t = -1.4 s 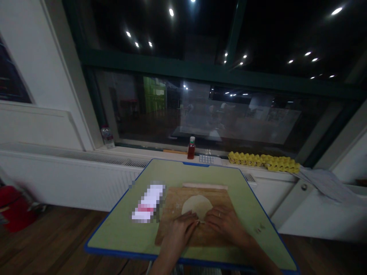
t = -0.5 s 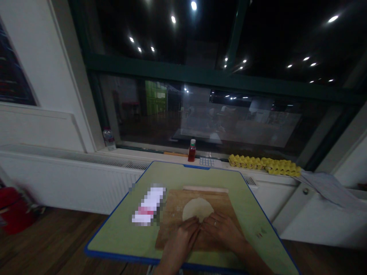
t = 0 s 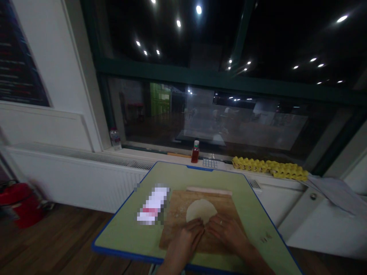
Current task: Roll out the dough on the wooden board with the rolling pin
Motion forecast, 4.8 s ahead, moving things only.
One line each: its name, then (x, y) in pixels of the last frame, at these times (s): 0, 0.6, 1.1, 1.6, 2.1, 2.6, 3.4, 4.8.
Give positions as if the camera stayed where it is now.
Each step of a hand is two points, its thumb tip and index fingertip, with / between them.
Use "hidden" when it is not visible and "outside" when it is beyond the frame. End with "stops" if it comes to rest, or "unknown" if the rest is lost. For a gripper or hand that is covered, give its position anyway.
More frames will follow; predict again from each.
left hand: (201, 232)/(209, 229) (200, 230)/(207, 228) (200, 230)/(208, 228) (203, 234)/(209, 226) (202, 231)/(208, 227) (202, 232)/(209, 229) (201, 246)/(207, 232) (195, 251)/(202, 239)
right hand: (209, 228)/(209, 231) (210, 227)/(210, 232) (209, 228)/(210, 233) (210, 228)/(211, 233) (209, 228)/(210, 232) (209, 230)/(208, 231) (209, 247)/(204, 234) (214, 192)/(213, 193)

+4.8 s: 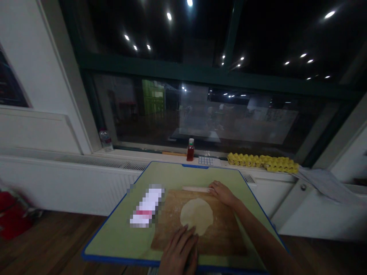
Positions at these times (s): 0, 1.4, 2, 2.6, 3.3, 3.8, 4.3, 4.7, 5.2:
wooden rolling pin: (205, 189) (201, 230) (201, 228) (202, 233) (221, 218) (232, 209) stops
left hand: (192, 250)/(199, 237) (188, 227)/(190, 209) (186, 228)/(192, 210) (193, 238)/(197, 220) (184, 225)/(183, 208) (198, 215)/(192, 194) unknown
right hand: (210, 190)/(209, 190) (215, 226)/(211, 210) (215, 224)/(212, 209) (215, 237)/(211, 222) unknown

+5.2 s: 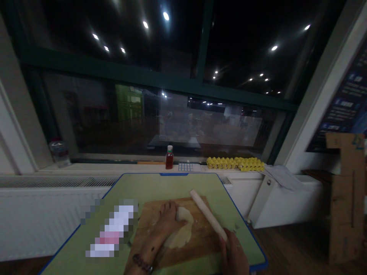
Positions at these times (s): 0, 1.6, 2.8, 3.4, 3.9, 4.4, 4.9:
flat round dough: (179, 228) (176, 235) (176, 241) stops
wooden rolling pin: (209, 215) (205, 220) (188, 229) (185, 230) (189, 218) (182, 236) (183, 223)
left hand: (183, 223)/(178, 212) (165, 224)/(168, 215) (174, 220)/(173, 205) (170, 227)/(173, 209) (180, 206)/(183, 200) (163, 256)/(169, 230) (178, 210)/(179, 198)
right hand: (220, 240)/(221, 232) (218, 240)/(218, 231) (193, 235)/(194, 220) (192, 234)/(196, 218) (193, 215)/(193, 205) (190, 249)/(186, 230) (188, 215)/(184, 207)

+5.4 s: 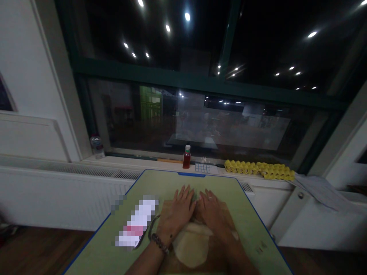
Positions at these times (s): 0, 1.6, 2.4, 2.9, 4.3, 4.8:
wooden rolling pin: (200, 229) (207, 232) (205, 221) stops
left hand: (194, 203)/(194, 193) (194, 210)/(192, 202) (191, 202)/(189, 193) (187, 194)/(186, 188) (188, 197)/(188, 200) (188, 197)/(189, 198)
right hand: (203, 201)/(201, 195) (201, 214)/(198, 208) (204, 199)/(207, 196) (211, 195)/(209, 192) (207, 193)/(211, 192) (208, 193)/(209, 194)

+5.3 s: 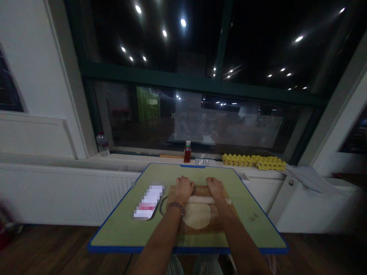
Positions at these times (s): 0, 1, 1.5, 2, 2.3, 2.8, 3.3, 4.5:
wooden rolling pin: (206, 200) (208, 202) (212, 196) (214, 190) stops
left hand: (192, 182)/(190, 186) (196, 193)/(193, 193) (191, 192)/(189, 181) (199, 207)/(195, 193) (199, 207)/(195, 192) (199, 207)/(195, 199) (199, 206)/(193, 200) (196, 200)/(197, 202)
right hand: (210, 179)/(208, 181) (201, 202)/(200, 197) (205, 194)/(210, 192) (214, 189)/(216, 185) (214, 189)/(215, 187) (213, 190)/(214, 189) stops

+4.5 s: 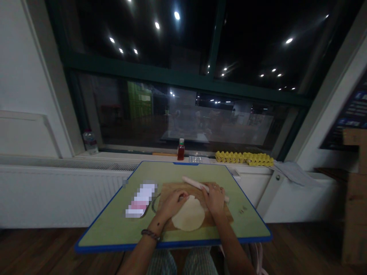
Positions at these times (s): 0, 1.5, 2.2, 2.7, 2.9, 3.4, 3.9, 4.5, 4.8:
flat round dough: (188, 213) (185, 198) (190, 208) (188, 202) (186, 197) (190, 198) (190, 198) stops
wooden rolling pin: (205, 188) (205, 188) (205, 189) (205, 188) (205, 188) (205, 188) (204, 188) (197, 195) (195, 196)
left hand: (188, 197)/(189, 199) (179, 187)/(181, 188) (189, 199)/(192, 190) (182, 190)/(187, 189) (179, 189)/(182, 184) (186, 196)/(186, 184) (184, 196)/(186, 190) (178, 187)/(177, 182) (179, 189)/(181, 183)
right hand: (203, 187)/(204, 185) (205, 187)/(205, 186) (204, 187)/(205, 186) (204, 187)/(205, 185) (204, 187)/(205, 185) (204, 187)/(204, 186) (204, 188)/(204, 186) (195, 195)/(195, 192) (196, 193)/(193, 189)

